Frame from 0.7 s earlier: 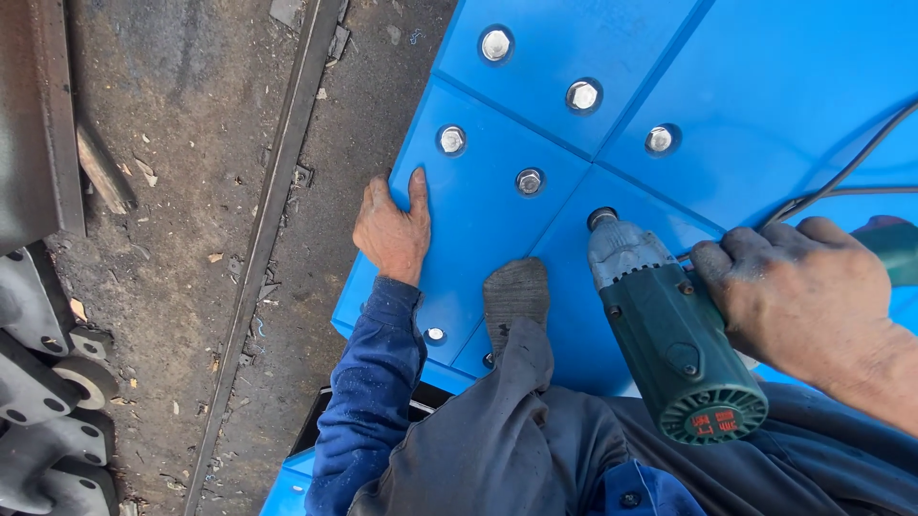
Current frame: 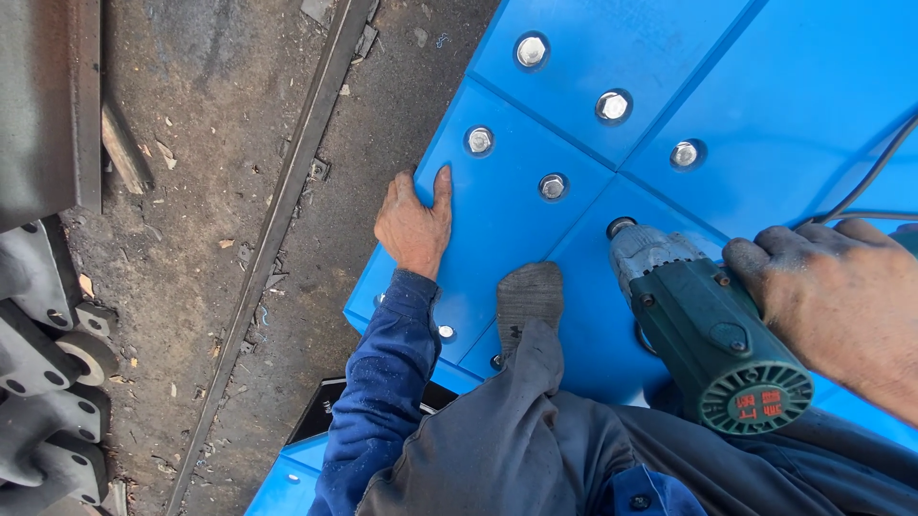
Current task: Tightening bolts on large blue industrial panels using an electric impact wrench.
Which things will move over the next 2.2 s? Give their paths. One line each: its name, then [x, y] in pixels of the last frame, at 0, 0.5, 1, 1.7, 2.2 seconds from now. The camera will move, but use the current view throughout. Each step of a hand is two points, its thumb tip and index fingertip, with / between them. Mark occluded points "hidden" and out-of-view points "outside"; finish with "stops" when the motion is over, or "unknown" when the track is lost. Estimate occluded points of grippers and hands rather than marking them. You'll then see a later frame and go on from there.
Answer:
green electric impact wrench: [703, 327] [711, 311] [684, 250] [609, 266] [594, 276]
right hand: [726, 316]/[754, 271] [744, 309]/[750, 256] [710, 275]/[706, 208] [649, 238]/[668, 220] [631, 226]/[661, 216]

